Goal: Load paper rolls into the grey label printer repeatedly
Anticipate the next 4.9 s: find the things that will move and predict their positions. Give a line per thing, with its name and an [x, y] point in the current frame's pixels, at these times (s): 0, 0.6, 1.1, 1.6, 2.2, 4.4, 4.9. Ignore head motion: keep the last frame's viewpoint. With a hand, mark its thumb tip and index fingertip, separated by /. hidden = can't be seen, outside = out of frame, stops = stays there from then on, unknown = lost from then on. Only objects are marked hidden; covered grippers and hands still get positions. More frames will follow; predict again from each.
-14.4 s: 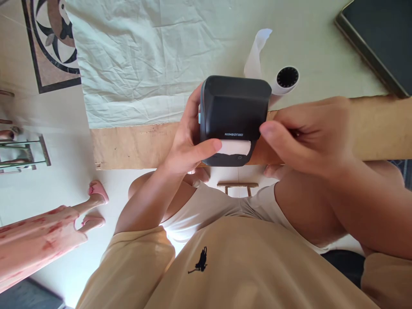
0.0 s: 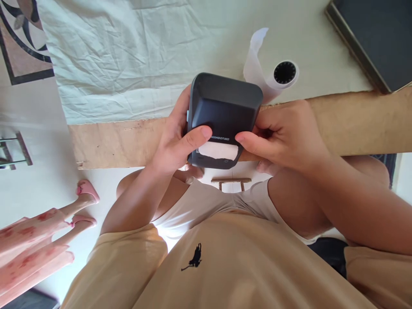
grey label printer: [223, 118] [224, 119] [223, 117] [221, 114] [226, 122] [207, 120] [214, 121]
right hand: [232, 133]/[261, 145] [239, 128]/[267, 139] [236, 105]/[273, 129] [229, 109]/[270, 129] [230, 136]/[281, 137] unknown

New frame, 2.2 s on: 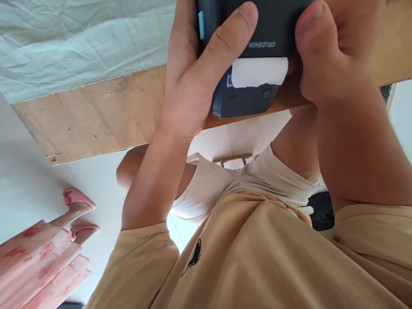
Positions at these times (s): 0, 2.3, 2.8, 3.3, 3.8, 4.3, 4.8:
grey label printer: [252, 43] [236, 22] [250, 15] [246, 10] [249, 15] [248, 18] [245, 8]
thin paper roll with wide black core: outside outside outside outside [334, 16] [334, 21] [333, 14]

